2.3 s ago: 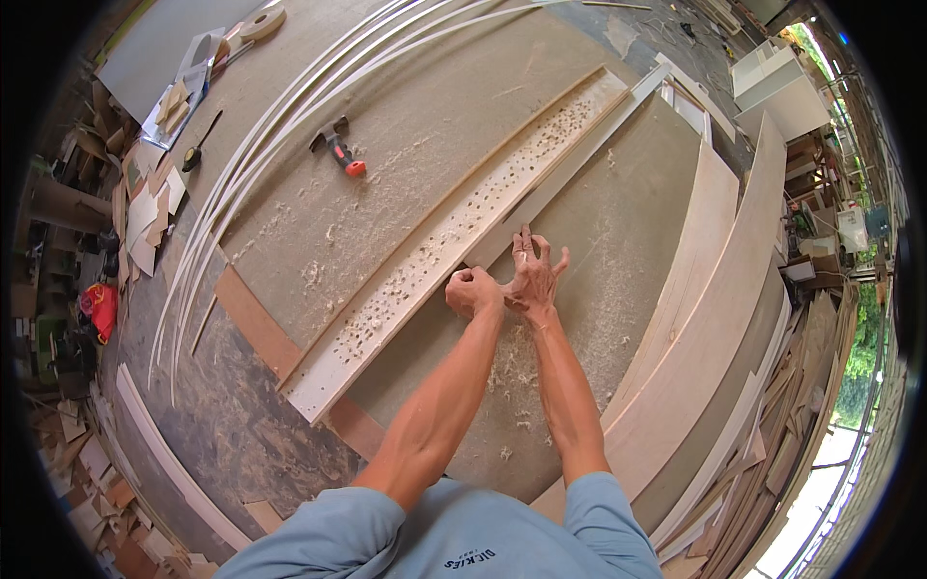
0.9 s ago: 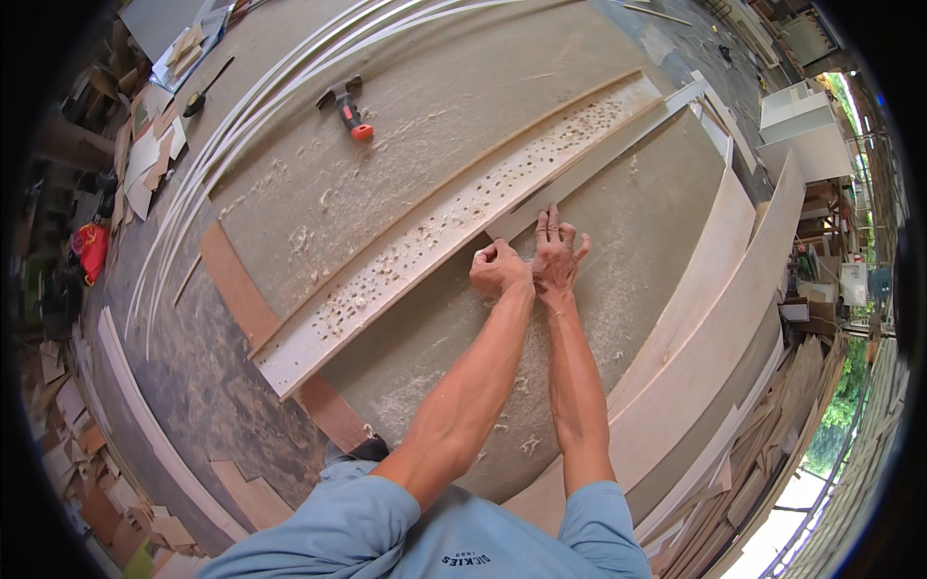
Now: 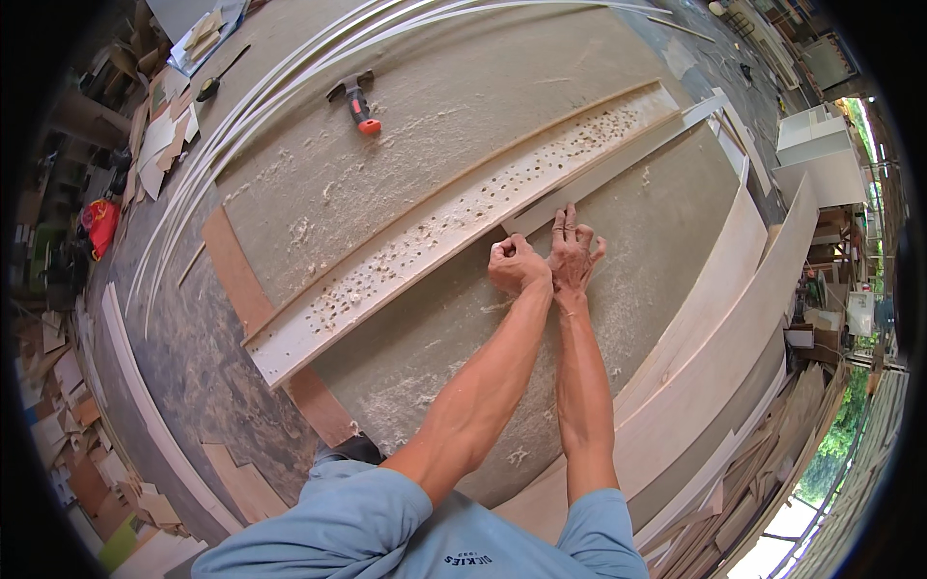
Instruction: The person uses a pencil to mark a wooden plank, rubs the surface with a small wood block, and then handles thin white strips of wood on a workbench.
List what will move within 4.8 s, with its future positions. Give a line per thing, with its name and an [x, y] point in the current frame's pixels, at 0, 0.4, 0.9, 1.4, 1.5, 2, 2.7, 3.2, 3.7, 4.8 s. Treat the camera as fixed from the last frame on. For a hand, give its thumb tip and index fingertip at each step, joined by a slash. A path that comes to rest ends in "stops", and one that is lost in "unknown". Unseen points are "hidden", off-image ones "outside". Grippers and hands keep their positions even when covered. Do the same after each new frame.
wide white laminate strip: [605, 171] [611, 169] [613, 165] [637, 173] [636, 166] [647, 147] [667, 148] [678, 182] [668, 301] [663, 331]
thin white strip: hidden hidden hidden [525, 266] [525, 266] [524, 245] [718, 303] [720, 302] [564, 194] [247, 229]
left hand: [512, 237]/[515, 244] [517, 234]/[520, 242] [524, 229]/[525, 238] [531, 296]/[531, 291] [511, 337]/[511, 328] [438, 276]/[449, 235] [597, 320]/[587, 301] [596, 370]/[584, 363] [302, 234]/[301, 253] [74, 401]/[76, 397]
right hand: [543, 243]/[563, 212] [550, 240]/[568, 210] [553, 235]/[573, 206] [571, 231]/[593, 218] [572, 226]/[588, 219] [571, 200]/[583, 209] [610, 215]/[607, 216] [623, 256]/[618, 259] [544, 422]/[544, 419] [357, 265]/[342, 242]

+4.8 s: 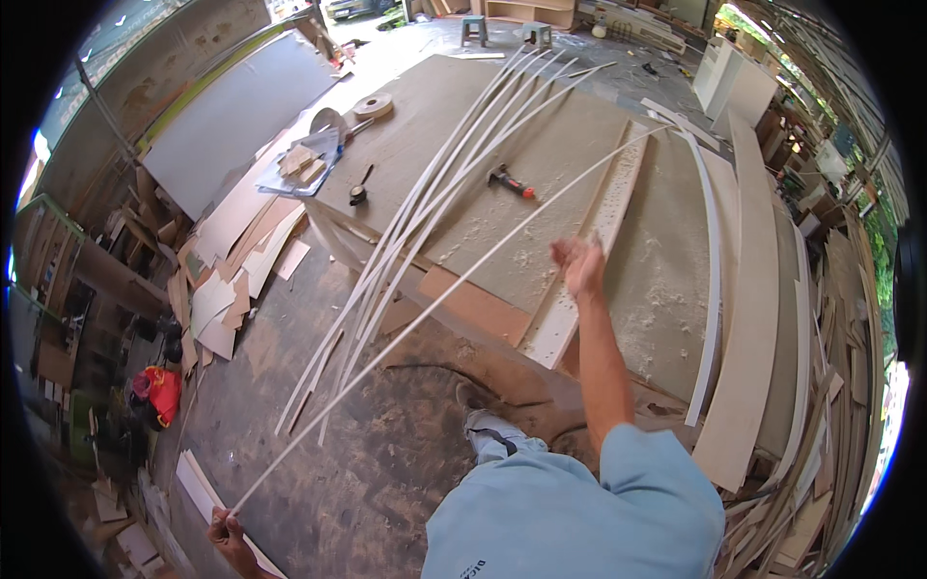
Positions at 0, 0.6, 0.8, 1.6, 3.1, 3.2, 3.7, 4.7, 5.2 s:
thin white strip: [461, 281] [330, 200] [341, 208] [375, 255] [458, 272] [462, 273] [469, 279] [431, 270] [481, 252]
left hand: [226, 517]/[227, 513] [224, 542]/[222, 538] [239, 528]/[238, 524] [300, 521]/[294, 517] [440, 393]/[444, 388] [443, 394]/[446, 389] [447, 392]/[450, 388] [385, 402]/[384, 397] [372, 420]/[360, 407]
right hand: [597, 234]/[571, 239] [503, 118]/[497, 121] [505, 128]/[499, 130] [523, 158]/[521, 153] [443, 417]/[443, 409] [441, 416]/[441, 410] [447, 407]/[441, 410] [546, 488]/[552, 492] [594, 454]/[593, 458]

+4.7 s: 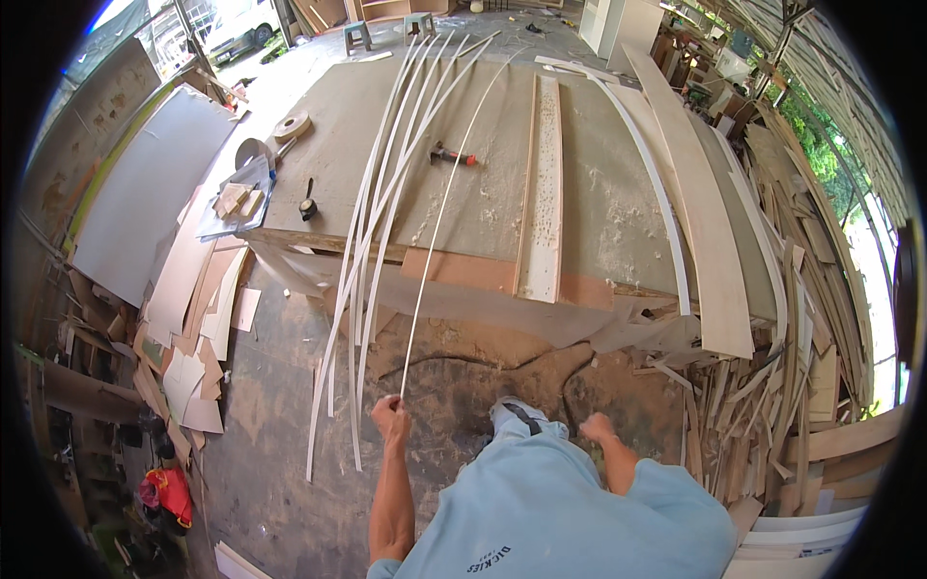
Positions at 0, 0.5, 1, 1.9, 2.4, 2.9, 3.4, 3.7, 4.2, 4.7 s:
wide white laminate strip: [655, 177] [655, 177] [644, 195] [623, 226] [639, 335] [618, 394] [595, 434] [601, 480] [594, 484] [590, 483]
thin white strip: [437, 224] [422, 221] [354, 280] stops
left hand: [402, 402]/[399, 398] [396, 427]/[378, 419] [465, 460]/[444, 463] [629, 345]/[609, 331] [596, 532]/[581, 524] outside [569, 562]/[561, 546] [569, 556]/[552, 549] outside [566, 545]/[564, 540]
right hand: [581, 424]/[588, 427] [613, 372]/[613, 376] [669, 266]/[677, 261] [604, 423]/[598, 422] [635, 333]/[615, 345] [622, 331]/[611, 340] [598, 471]/[588, 481] [616, 488]/[600, 501] [633, 313]/[622, 321] [606, 409]/[600, 413]

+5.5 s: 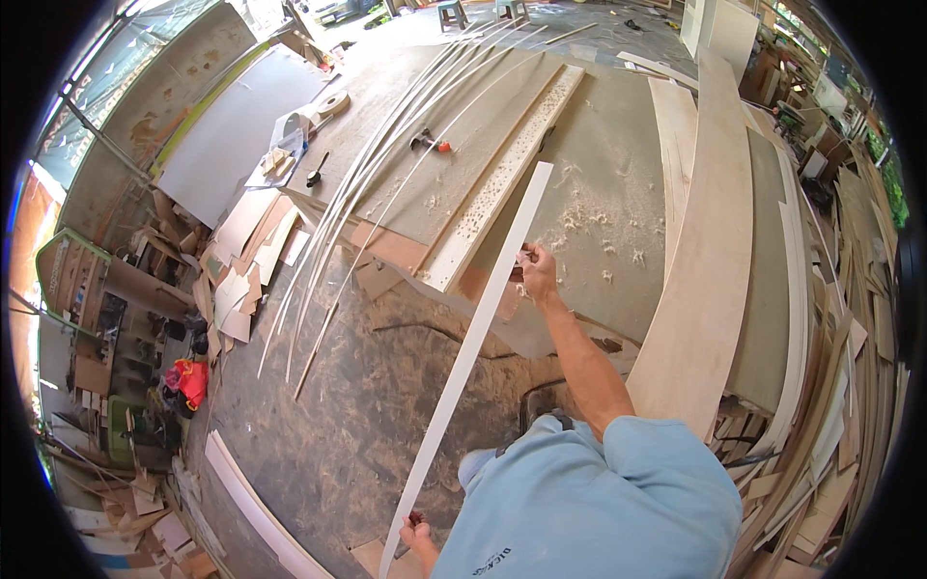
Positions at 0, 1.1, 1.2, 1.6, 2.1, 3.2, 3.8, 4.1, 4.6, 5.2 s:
wide white laminate strip: [442, 417] [428, 362] [433, 354] [442, 349] [449, 333] [452, 322] [455, 313] [457, 311] [460, 303] [464, 296]
left hand: [400, 515]/[404, 510] [380, 447]/[380, 445] [378, 444]/[380, 443] [393, 451]/[393, 451] [386, 438]/[403, 441] [398, 433]/[403, 435] [402, 415]/[406, 418] [401, 414]/[407, 417] [405, 400]/[415, 401] [417, 384]/[420, 386]
right hand: [521, 250]/[517, 247] [514, 233]/[520, 227] [519, 226]/[524, 221] [518, 214]/[522, 216] [526, 200]/[528, 206] [530, 191]/[531, 194] stops

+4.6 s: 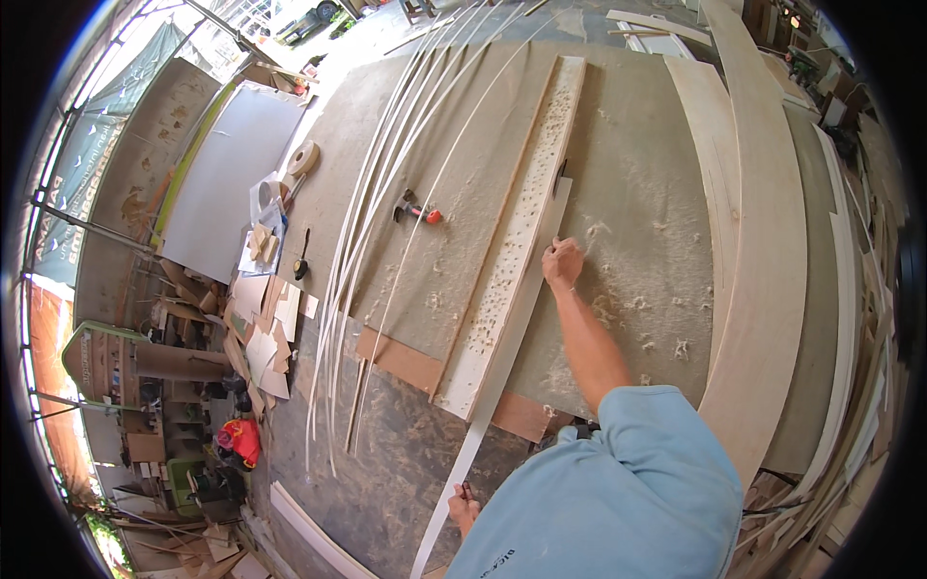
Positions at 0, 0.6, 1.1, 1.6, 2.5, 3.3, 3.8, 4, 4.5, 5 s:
wide white laminate strip: [488, 402] [492, 392] [493, 386] [493, 378] [505, 358] [507, 354] [510, 343] [509, 342] [517, 326] [523, 317]
left hand: [450, 489]/[459, 487] [459, 472]/[462, 471] [460, 464]/[466, 464] [468, 448]/[470, 449] [447, 495]/[452, 491] [447, 487]/[458, 486] [459, 466]/[463, 468] [458, 466]/[464, 467] [468, 443]/[475, 445] [472, 432]/[481, 439]
right hand: [553, 247]/[555, 245] [551, 250]/[553, 249] [544, 275]/[547, 271] [542, 272]/[546, 266] [548, 259]/[550, 255] [547, 266]/[551, 265] [553, 240]/[557, 239] [544, 267]/[549, 260] [551, 247]/[554, 242] [544, 277]/[546, 270]

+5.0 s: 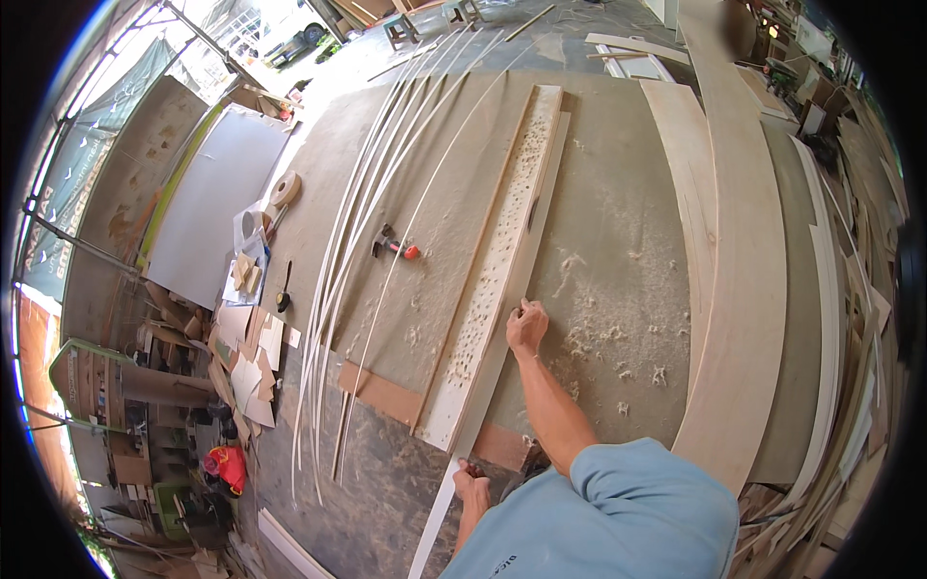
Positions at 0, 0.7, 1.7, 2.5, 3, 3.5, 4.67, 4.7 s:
wide white laminate strip: [500, 347] [499, 346] [498, 338] [502, 329] [499, 326] [504, 318] stops
left hand: [454, 461]/[463, 467] [436, 525]/[436, 526] [435, 515]/[442, 518] [443, 487]/[448, 492] [448, 469]/[454, 475] [460, 448]/[465, 458] [435, 493]/[444, 499] [435, 493]/[444, 498]

